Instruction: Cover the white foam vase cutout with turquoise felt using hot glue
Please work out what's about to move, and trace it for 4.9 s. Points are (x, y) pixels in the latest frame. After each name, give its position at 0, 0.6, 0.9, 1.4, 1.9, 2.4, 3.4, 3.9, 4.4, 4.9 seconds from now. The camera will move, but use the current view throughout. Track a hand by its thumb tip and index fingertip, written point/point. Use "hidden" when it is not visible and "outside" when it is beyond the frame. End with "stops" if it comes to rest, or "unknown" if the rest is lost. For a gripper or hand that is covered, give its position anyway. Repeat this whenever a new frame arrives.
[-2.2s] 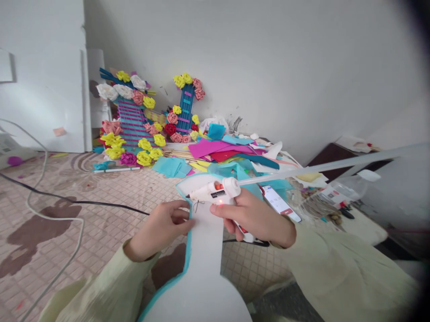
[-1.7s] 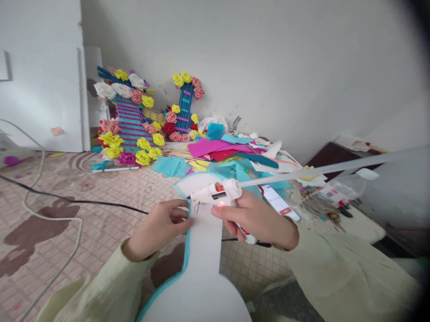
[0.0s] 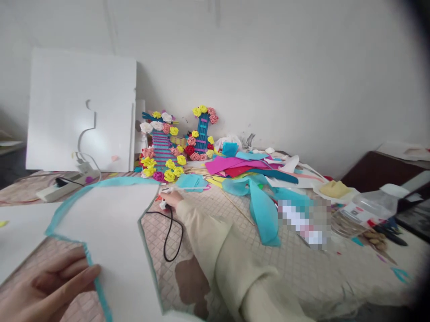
white hot glue gun: (192, 191) (165, 198) stops
white foam vase cutout with turquoise edge: hidden (229, 252) (234, 256) (234, 270) (230, 268) (231, 271) (231, 271) (230, 271) (231, 267) (232, 266)
thin wooden stick: hidden (235, 200) (256, 182) (204, 220) (205, 222) (201, 219) (208, 211) (206, 217) (212, 212) (210, 218)

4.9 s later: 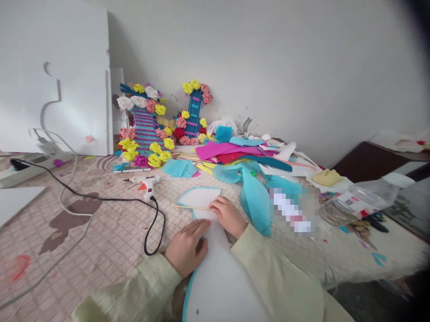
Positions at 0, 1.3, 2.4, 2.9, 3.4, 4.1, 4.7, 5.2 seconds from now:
white hot glue gun: (146, 183) (146, 183) (205, 123) (239, 196) (237, 184) (225, 154) (221, 158) (234, 161)
white foam vase cutout with turquoise edge: (216, 256) (215, 259) (213, 259) (213, 259) (204, 247) (203, 240) (202, 245) (203, 247)
thin wooden stick: (194, 207) (229, 184) hidden hidden hidden hidden hidden hidden
left hand: (203, 241)/(214, 224) (190, 281)/(204, 275) unknown
right hand: (214, 209)/(209, 210) (204, 204)/(204, 208) (193, 154)/(201, 143) (233, 204)/(232, 203) (232, 190)/(230, 193) (218, 159)/(216, 166) (216, 164)/(211, 174) (229, 166)/(226, 175)

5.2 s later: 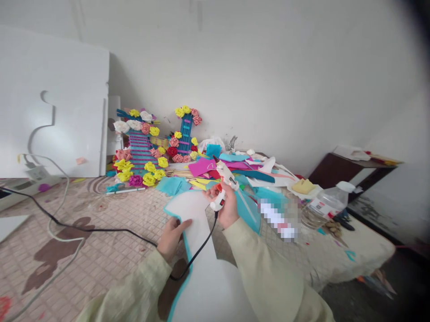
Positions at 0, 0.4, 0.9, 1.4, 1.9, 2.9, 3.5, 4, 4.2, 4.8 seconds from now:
white hot glue gun: (225, 178) (240, 187) (218, 211) (216, 213) (214, 215) (231, 208) (224, 215) (247, 218) (248, 230) (227, 247)
white foam vase cutout with turquoise edge: (202, 261) (202, 261) (199, 267) (195, 269) (195, 270) (195, 272) (197, 275) (204, 274) (205, 279) (210, 300)
left hand: (192, 219)/(185, 222) (190, 219)/(185, 219) (183, 217)/(174, 206) (174, 201)/(175, 200) (175, 200)/(176, 202) (175, 204)/(177, 204) (158, 284)/(166, 262) (192, 245)/(191, 243) (193, 251)/(191, 252) (203, 275)/(196, 285)
right hand: (222, 183)/(219, 191) (233, 192)/(230, 198) (214, 215)/(210, 224) unknown

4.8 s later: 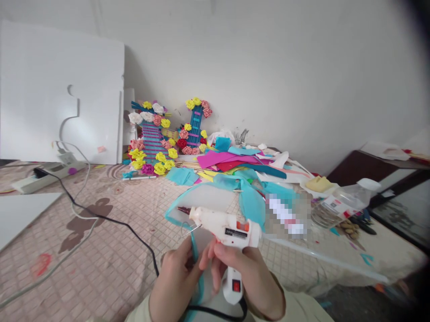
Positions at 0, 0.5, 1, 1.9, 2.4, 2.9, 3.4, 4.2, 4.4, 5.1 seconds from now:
white hot glue gun: (227, 229) (228, 232) (228, 233) (229, 233) (231, 231) (235, 227) (238, 223) (242, 216) (244, 215) (247, 212)
white foam vase cutout with turquoise edge: (210, 277) (210, 284) (211, 291) (212, 289) (213, 287) (214, 286) (214, 285) stops
left hand: (204, 255)/(198, 263) (203, 258)/(198, 271) (207, 258)/(200, 271) (210, 257)/(201, 268) (210, 259)/(200, 274) (209, 257)/(197, 274) (209, 258)/(198, 271) (211, 258)/(195, 272) stops
right hand: (215, 246)/(206, 263) (216, 250)/(212, 273) (217, 253)/(219, 280) (219, 253)/(224, 279) (221, 249)/(226, 275) (225, 246)/(230, 272) (228, 241)/(231, 264) (232, 232)/(234, 254) (233, 230)/(233, 248) (235, 225)/(236, 243)

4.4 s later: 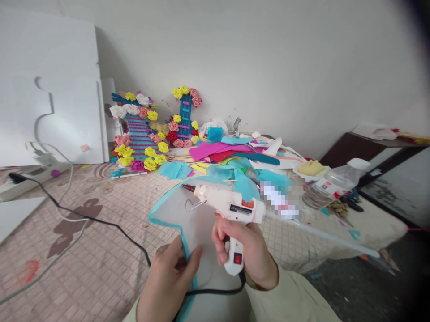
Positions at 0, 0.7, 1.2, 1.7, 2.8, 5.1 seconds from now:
white hot glue gun: (231, 205) (234, 201) (224, 205) (222, 208) (234, 202) (148, 196)
white foam vase cutout with turquoise edge: (209, 273) (208, 273) (206, 276) (204, 277) (204, 277) (108, 257)
left hand: (201, 250)/(186, 266) (200, 250)/(186, 264) (200, 249)/(189, 263) (200, 250)/(189, 262) (196, 253)/(180, 270) (93, 217)/(97, 204)
right hand: (220, 222)/(221, 240) (223, 216)/(224, 234) (214, 224)/(217, 242) (211, 227)/(214, 247) (224, 217)/(224, 235) (143, 188)/(146, 196)

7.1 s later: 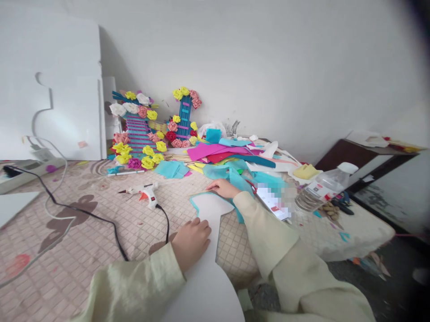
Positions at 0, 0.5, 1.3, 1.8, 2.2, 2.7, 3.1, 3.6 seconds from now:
left hand: (208, 240)/(209, 239) (208, 240)/(210, 238) (194, 211)/(191, 198) (194, 210)/(193, 201) (193, 210)/(193, 193) (195, 209)/(197, 198) stops

